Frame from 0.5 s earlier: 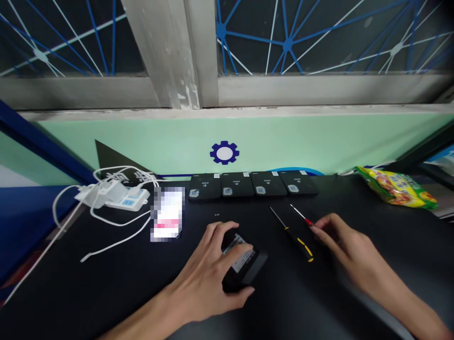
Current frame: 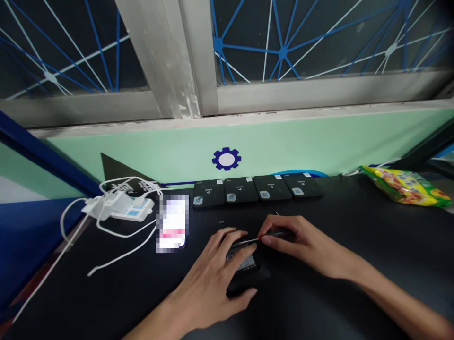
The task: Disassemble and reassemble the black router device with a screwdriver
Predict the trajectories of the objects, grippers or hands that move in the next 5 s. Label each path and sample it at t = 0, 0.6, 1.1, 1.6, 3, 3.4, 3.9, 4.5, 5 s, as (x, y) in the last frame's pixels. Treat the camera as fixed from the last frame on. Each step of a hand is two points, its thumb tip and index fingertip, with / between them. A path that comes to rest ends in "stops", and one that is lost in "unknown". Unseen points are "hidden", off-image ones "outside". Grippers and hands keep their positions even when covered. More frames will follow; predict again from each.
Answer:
red and clear handled screwdriver: (262, 238) (282, 245) (285, 257) (288, 256) (276, 267) (282, 283) (273, 281) (279, 280) (315, 225)
black router cover with metal plate: (245, 264) (242, 260) (242, 263) (244, 261) (241, 265) (243, 264) (244, 264) (241, 265) (232, 256)
black router base with green circuit board: (248, 269) (247, 255) (247, 257) (254, 262) (243, 273) (249, 269) (249, 272) (244, 274) (240, 268)
left hand: (246, 284)/(257, 246) (237, 281)/(256, 247) (239, 280)/(257, 247) (239, 276)/(264, 243) (250, 283)/(261, 249) (253, 282)/(264, 251) (263, 283)/(263, 251) (262, 289)/(256, 236) (241, 273)/(250, 235)
right hand: (264, 237)/(265, 245) (283, 247)/(279, 252) (290, 259)/(287, 267) (288, 256)/(295, 266) (277, 267)/(288, 281) (267, 277)/(278, 297) (265, 277)/(275, 294) (277, 279)/(284, 296) (310, 220)/(310, 224)

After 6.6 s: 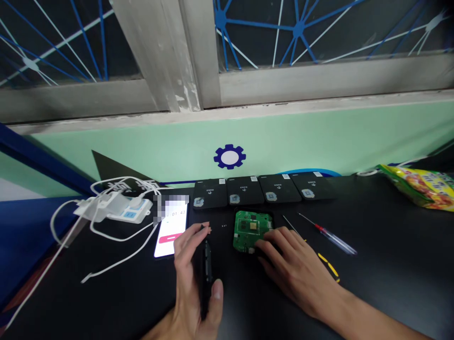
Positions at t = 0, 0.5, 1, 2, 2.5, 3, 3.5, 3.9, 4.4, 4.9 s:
black and yellow screwdriver: (312, 250) (312, 250) (312, 250) (312, 250) (312, 250) (312, 250) (312, 250) (312, 251) (329, 233) (335, 224)
black router cover with metal plate: (205, 277) (212, 276) (222, 294) (252, 271) (251, 280) (254, 290) stops
left hand: (217, 277)/(204, 233) (220, 287)/(219, 240) (217, 337)/(237, 273) (241, 289)/(251, 252) (244, 289)/(252, 262) (245, 302)/(254, 271) (247, 304)/(251, 277) stops
right hand: (265, 254)/(259, 253) (269, 248)/(258, 238) (261, 290)/(261, 305) (276, 249)/(273, 259) (270, 250)/(268, 263) (283, 244)/(277, 234) (316, 254)/(321, 249) (316, 260)/(322, 259) (335, 247)/(337, 238) (345, 208)/(344, 250)

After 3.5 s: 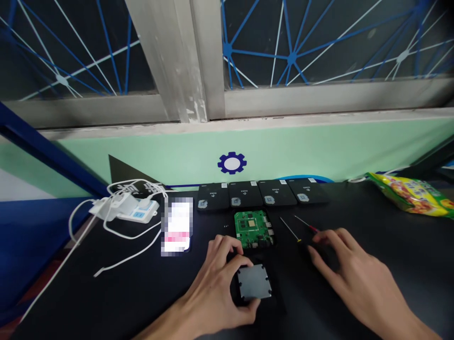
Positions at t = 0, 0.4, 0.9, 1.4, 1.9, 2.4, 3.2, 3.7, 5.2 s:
black and yellow screwdriver: (306, 247) (307, 250) (322, 234) (321, 220) (290, 229) (285, 224) (271, 239) (276, 234) (279, 236)
left hand: (248, 296)/(252, 270) (248, 296)/(253, 270) (249, 296)/(253, 269) (248, 296)/(253, 270) (249, 293)/(253, 265) (247, 289)/(255, 263) stops
right hand: (310, 251)/(315, 247) (310, 257)/(316, 257) (326, 243)/(329, 238) (325, 203)/(326, 237) (291, 213)/(301, 248) (287, 214)/(295, 247) (275, 248)/(273, 247) (272, 218)/(279, 257) (273, 216)/(273, 247)

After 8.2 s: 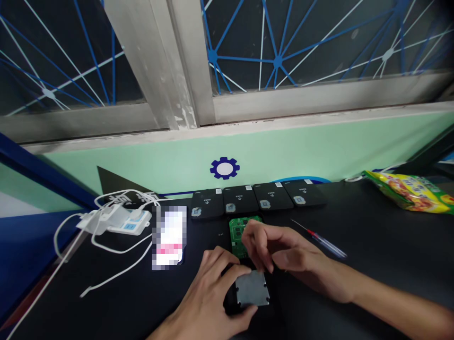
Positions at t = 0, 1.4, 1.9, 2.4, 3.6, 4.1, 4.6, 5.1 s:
black and yellow screwdriver: (275, 261) (281, 260) (277, 262) (273, 263) (273, 264) (275, 252) (270, 251) (277, 249)
right hand: (273, 260)/(275, 268) (279, 252)/(281, 270) (272, 233)/(269, 264) (266, 247)/(260, 267) (275, 262)/(268, 268) (274, 237)/(273, 265) (270, 241)/(264, 258) (278, 237)/(272, 254)

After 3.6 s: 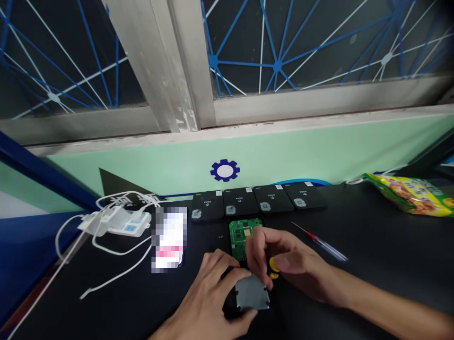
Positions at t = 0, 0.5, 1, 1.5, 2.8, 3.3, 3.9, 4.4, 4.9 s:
black and yellow screwdriver: (273, 267) (275, 255) (270, 254) (277, 252) (297, 249) (282, 283) (287, 273) (289, 274) (291, 267)
left hand: (244, 304)/(253, 282) (242, 306)/(253, 278) (244, 306)/(254, 279) (242, 307)/(253, 278) (230, 274)/(238, 285) (218, 250)/(223, 255) (208, 245)/(220, 230) (211, 244)/(217, 241) (213, 238)/(217, 242)
right hand: (275, 265)/(268, 271) (274, 240)/(272, 268) (270, 244)/(264, 261) (277, 240)/(272, 257) (291, 221)/(313, 277) (270, 265)/(282, 309) (275, 252)/(289, 299) (278, 252)/(292, 297) (279, 245)/(288, 283)

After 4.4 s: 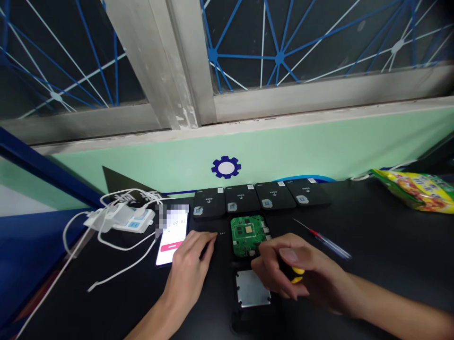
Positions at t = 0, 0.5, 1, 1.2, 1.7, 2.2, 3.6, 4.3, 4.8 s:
black and yellow screwdriver: (289, 270) (290, 263) (292, 263) (289, 260) (279, 266) (281, 267) (287, 297) (287, 297) (283, 296)
left hand: (212, 240)/(218, 237) (214, 234)/(217, 238) (214, 234)/(220, 228) (234, 260)/(238, 251) (254, 300)/(263, 280) (256, 298)/(269, 292) (256, 299)/(255, 306) (253, 299)/(257, 301) (258, 300)/(260, 302)
right hand: (278, 249)/(291, 293) (279, 242)/(287, 279) (281, 237)/(293, 286) (278, 229)/(301, 289) (267, 242)/(290, 288) (268, 244)/(291, 293) (277, 300)/(279, 311) (293, 333)/(278, 310) (267, 271)/(283, 322)

